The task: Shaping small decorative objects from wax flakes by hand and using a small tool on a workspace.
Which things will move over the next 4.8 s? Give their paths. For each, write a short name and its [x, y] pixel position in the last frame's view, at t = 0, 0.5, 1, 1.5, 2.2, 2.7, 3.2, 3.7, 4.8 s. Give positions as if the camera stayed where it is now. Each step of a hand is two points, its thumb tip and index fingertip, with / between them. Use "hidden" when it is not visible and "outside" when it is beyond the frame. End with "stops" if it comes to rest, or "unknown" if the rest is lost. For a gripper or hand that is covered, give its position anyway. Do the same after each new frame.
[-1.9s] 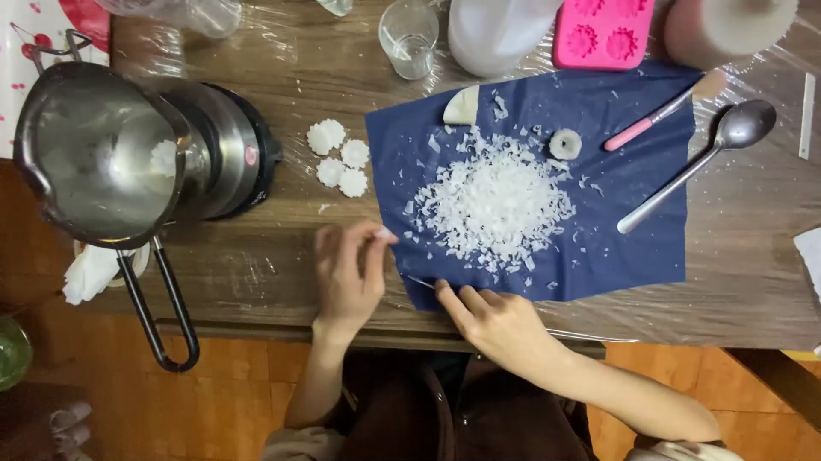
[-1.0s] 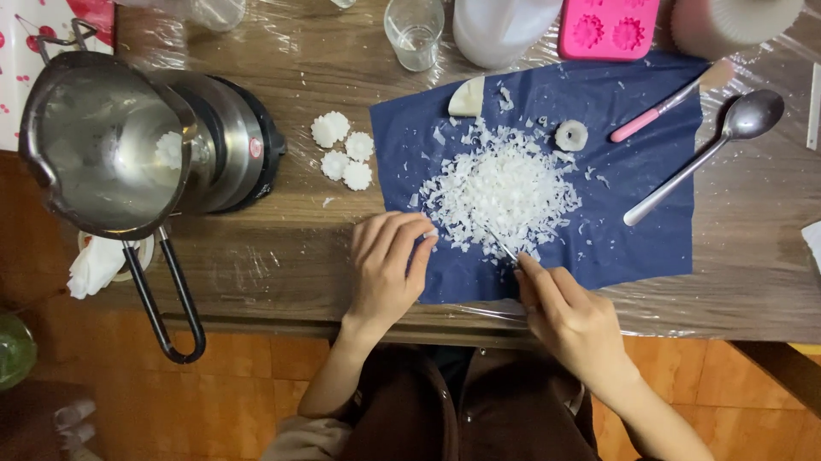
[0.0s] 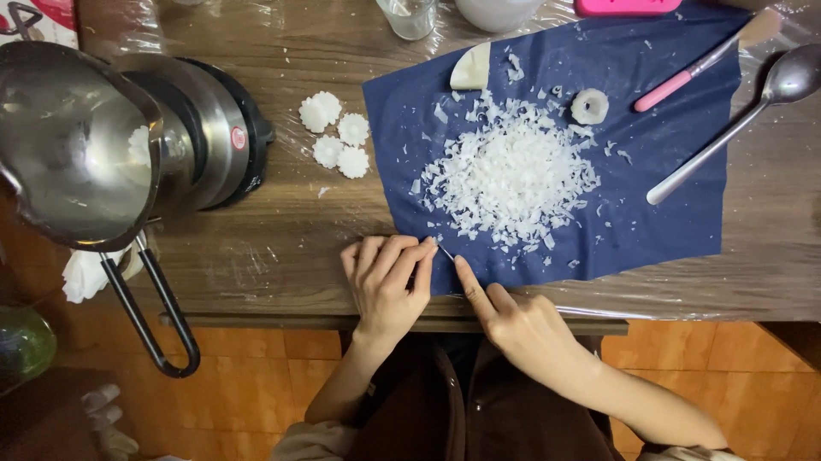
right hand: [520, 297]/[461, 265] [506, 298]/[466, 262] [510, 298]/[459, 265] [513, 297]/[459, 263] [490, 302]/[459, 263] [497, 293]/[464, 258] [491, 295]/[461, 259] [505, 301]/[460, 264] [490, 296]/[461, 260]

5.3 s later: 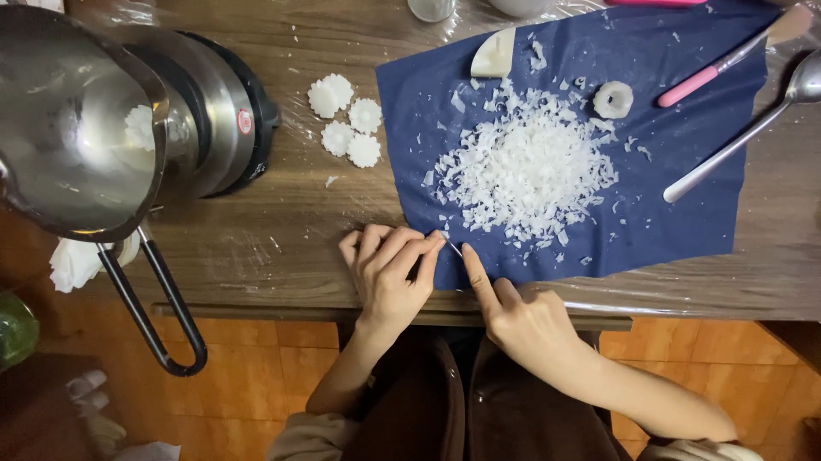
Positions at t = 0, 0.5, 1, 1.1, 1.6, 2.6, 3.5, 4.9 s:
thin metal spatula tool: [457, 250] [456, 246] [465, 239] [459, 244] [454, 248] [460, 230] [465, 244] [450, 241]
left hand: [440, 232]/[440, 244] [439, 236]/[442, 244] [434, 239]/[439, 231] [435, 239]/[439, 227] [438, 236]/[439, 242] [429, 235]/[436, 234] [433, 235]/[435, 235] [433, 234]/[430, 251]
right hand: [509, 289]/[468, 252] [516, 289]/[468, 248] [508, 285]/[478, 244] [504, 286]/[473, 247] [496, 292]/[466, 246] [500, 276]/[475, 233] [506, 290]/[477, 243] [503, 295]/[460, 249]

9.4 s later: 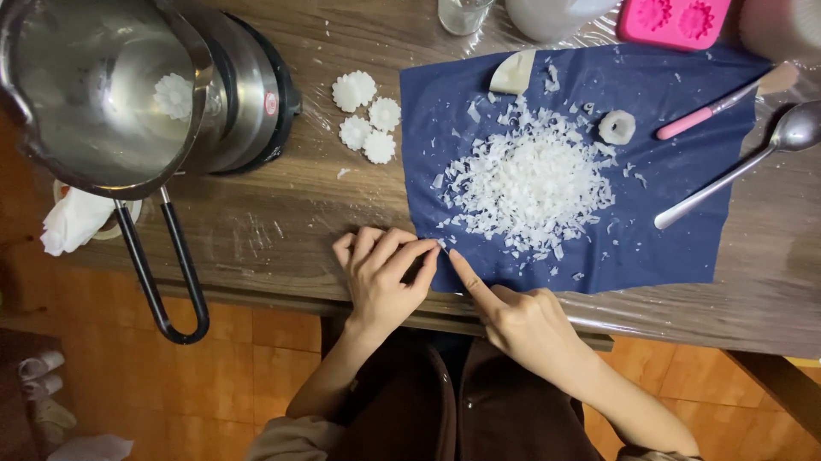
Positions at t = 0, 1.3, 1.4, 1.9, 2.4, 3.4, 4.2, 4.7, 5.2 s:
thin metal spatula tool: [446, 250] [445, 248] [445, 249] [514, 211] [487, 233] [529, 244] [581, 264] [594, 260] [465, 258]
small white wax fragment: [440, 243] [440, 241] [441, 242] [462, 218] [457, 219] hidden hidden hidden hidden
round ring-shaped wax piece: [617, 127] [617, 127] [617, 127] [617, 127] [617, 127] [617, 127] [606, 106] [489, 167] [409, 214]
left hand: [434, 241]/[433, 243] [434, 239]/[432, 251] [433, 241]/[433, 247] [455, 218]/[464, 220] [453, 225]/[452, 220] [530, 187]/[526, 196] [618, 120]/[633, 82] [515, 168]/[520, 147] [431, 214]/[424, 191]
right hand: [493, 301]/[456, 256] [496, 297]/[454, 255] [502, 300]/[453, 256] [536, 263]/[516, 222] [517, 286]/[495, 244] [575, 295]/[544, 260] [589, 288]/[595, 275] [596, 283]/[603, 273] [482, 278]/[475, 271]

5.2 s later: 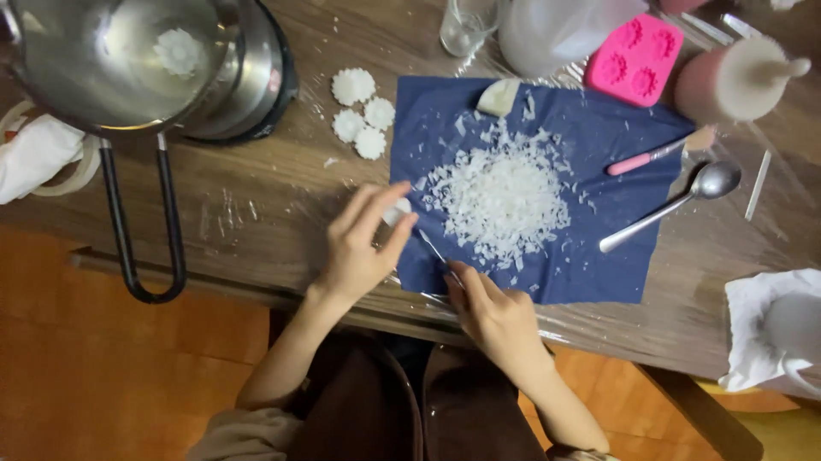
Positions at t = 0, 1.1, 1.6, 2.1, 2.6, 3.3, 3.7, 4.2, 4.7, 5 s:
thin metal spatula tool: [443, 260] [542, 289] [447, 271] [431, 245] [469, 245] [555, 238] [438, 249] [498, 243] [540, 259] [481, 247]
pile of white wax flakes: [500, 199] [500, 199] [500, 199] [500, 199] [511, 198] [526, 187] [529, 187] [538, 189] [545, 187] [545, 184]
left hand: [418, 213]/[415, 190] [410, 214]/[404, 206] [409, 208]/[403, 192] [410, 210]/[407, 195] [413, 210]/[409, 195] [413, 210]/[407, 198] [414, 210]/[408, 198] [412, 211]/[407, 197] [413, 213]/[409, 197] [420, 216]/[416, 200]
right hand: [456, 280]/[451, 273] [549, 309]/[536, 288] [460, 304]/[458, 274] [439, 271]/[440, 262] [474, 262]/[475, 263] [560, 259]/[554, 260] [448, 288]/[450, 276] [500, 261]/[505, 273] [543, 269]/[542, 273] [485, 282]/[489, 281]

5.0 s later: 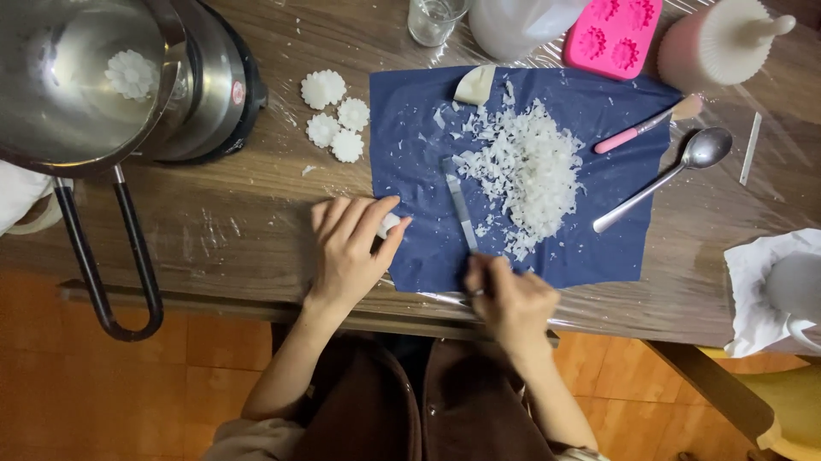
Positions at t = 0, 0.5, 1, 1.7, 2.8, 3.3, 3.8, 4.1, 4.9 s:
thin metal spatula tool: [471, 239] [549, 248] [492, 303] [560, 261] [505, 280] [592, 237] [572, 176] [546, 246] [500, 234]
round ring-shaped wax piece: [389, 224] [396, 222] [400, 223] [403, 223] [419, 207] [434, 209] [465, 172] [443, 199] [427, 200]
left hand: [404, 216]/[398, 200] [405, 219]/[408, 206] [401, 218]/[405, 207] [398, 216]/[403, 203] [424, 218]/[413, 196] [447, 213]/[433, 196] [485, 182]/[482, 148] [446, 210]/[451, 183] [427, 209]/[421, 192]
right hand: [479, 275]/[483, 273] [551, 266]/[551, 270] [502, 315]/[516, 321] [562, 284]/[573, 287] [502, 297]/[478, 289] [567, 242]/[575, 231] [536, 219]/[587, 178] [564, 343]/[553, 238] [509, 257]/[506, 220]

